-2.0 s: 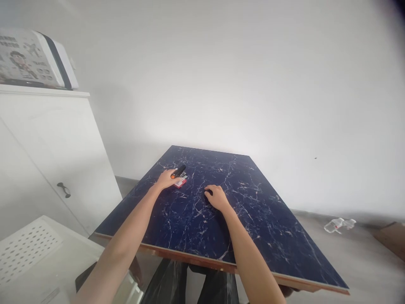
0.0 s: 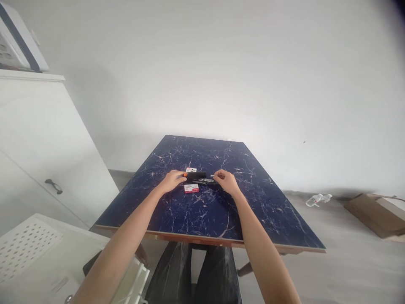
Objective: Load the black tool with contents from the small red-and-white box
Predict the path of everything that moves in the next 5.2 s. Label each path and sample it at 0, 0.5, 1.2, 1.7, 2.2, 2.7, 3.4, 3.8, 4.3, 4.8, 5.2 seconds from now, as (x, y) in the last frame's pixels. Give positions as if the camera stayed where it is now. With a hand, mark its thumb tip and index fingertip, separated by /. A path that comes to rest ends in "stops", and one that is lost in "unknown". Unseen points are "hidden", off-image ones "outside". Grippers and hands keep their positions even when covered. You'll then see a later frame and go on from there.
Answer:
silver strip of staples: (213, 176) (217, 176) (211, 180) (209, 179) (209, 180) (211, 178) (201, 179) (209, 178) stops
left hand: (187, 178)/(188, 175) (187, 178)/(188, 174) (186, 177)/(187, 174) (187, 178)/(187, 173) (187, 178)/(187, 173) (187, 178)/(187, 174) (200, 181)/(204, 180) (191, 171)/(194, 170) stops
right hand: (215, 177)/(215, 177) (216, 178)/(217, 176) (211, 182)/(213, 179) (209, 182)/(210, 177) (211, 183)/(209, 180) (214, 179)/(211, 178) (202, 182)/(201, 178) (211, 180)/(209, 178) stops

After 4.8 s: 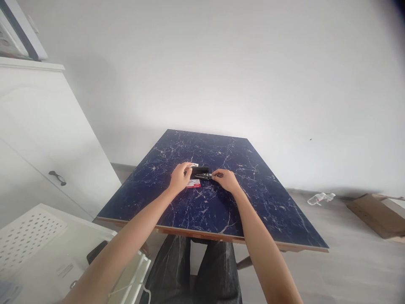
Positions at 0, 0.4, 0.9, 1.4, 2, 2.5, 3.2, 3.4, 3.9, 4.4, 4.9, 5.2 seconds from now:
black stapler with orange end: (199, 171) (199, 171) (199, 171) (200, 172) (200, 172) (200, 172) (200, 172) (200, 172) (200, 172) (198, 172) (197, 173) (209, 175)
small red-and-white staple box: (194, 183) (194, 183) (194, 183) (194, 183) (194, 183) (194, 183) (194, 183) (194, 183) (194, 183) (194, 183) (194, 183) (212, 203)
silver strip of staples: (211, 175) (211, 175) (210, 175) (212, 172) (202, 173) (203, 173) (212, 174) (211, 175) (211, 175) hidden hidden hidden
left hand: (191, 168)/(194, 165) (191, 168)/(193, 164) (191, 168)/(195, 165) (191, 169)/(195, 167) (200, 172)/(203, 171) (202, 175)/(203, 174) (195, 170)/(196, 172) (195, 170)/(196, 172) (196, 171)/(196, 172) (190, 173)/(191, 165) (191, 177)/(190, 166) (205, 190)/(207, 176)
right hand: (214, 177)/(212, 176) (214, 177)/(212, 176) (214, 176)/(211, 176) (215, 172)/(212, 172) (206, 172)/(204, 171) (205, 175)/(202, 174) (216, 175)/(215, 174) (214, 177)/(213, 176) (215, 177)/(213, 176) (221, 173)/(222, 177) (209, 183)/(207, 175) (219, 175)/(216, 170)

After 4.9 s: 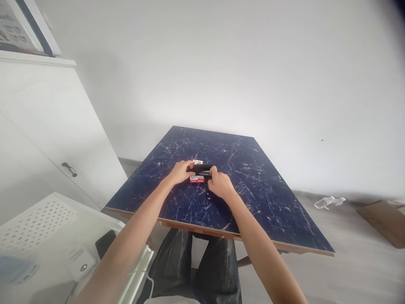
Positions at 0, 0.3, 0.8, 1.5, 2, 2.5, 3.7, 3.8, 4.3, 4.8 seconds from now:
black stapler with orange end: (201, 170) (213, 172) (212, 172) (210, 172) stops
small red-and-white staple box: (197, 179) (215, 199) (226, 206) (203, 178) (201, 181) stops
small red-and-white staple box: (182, 169) (182, 169) (182, 169) (182, 169) (186, 171) (190, 173) (202, 177) stops
left hand: (195, 173)/(195, 163) (209, 186)/(211, 173) (233, 221)/(229, 202) (204, 187)/(206, 167) (197, 169)/(195, 161) (190, 169)/(189, 171) (197, 166)/(198, 160) (197, 164)/(198, 161) (200, 167)/(201, 169) (203, 172)/(205, 170)
right hand: (212, 180)/(211, 172) (223, 172)/(220, 168) (222, 173)/(217, 170) (216, 178)/(213, 176) (214, 178)/(212, 176) (214, 178)/(212, 176) (215, 178)/(212, 176) (215, 178)/(212, 176) stops

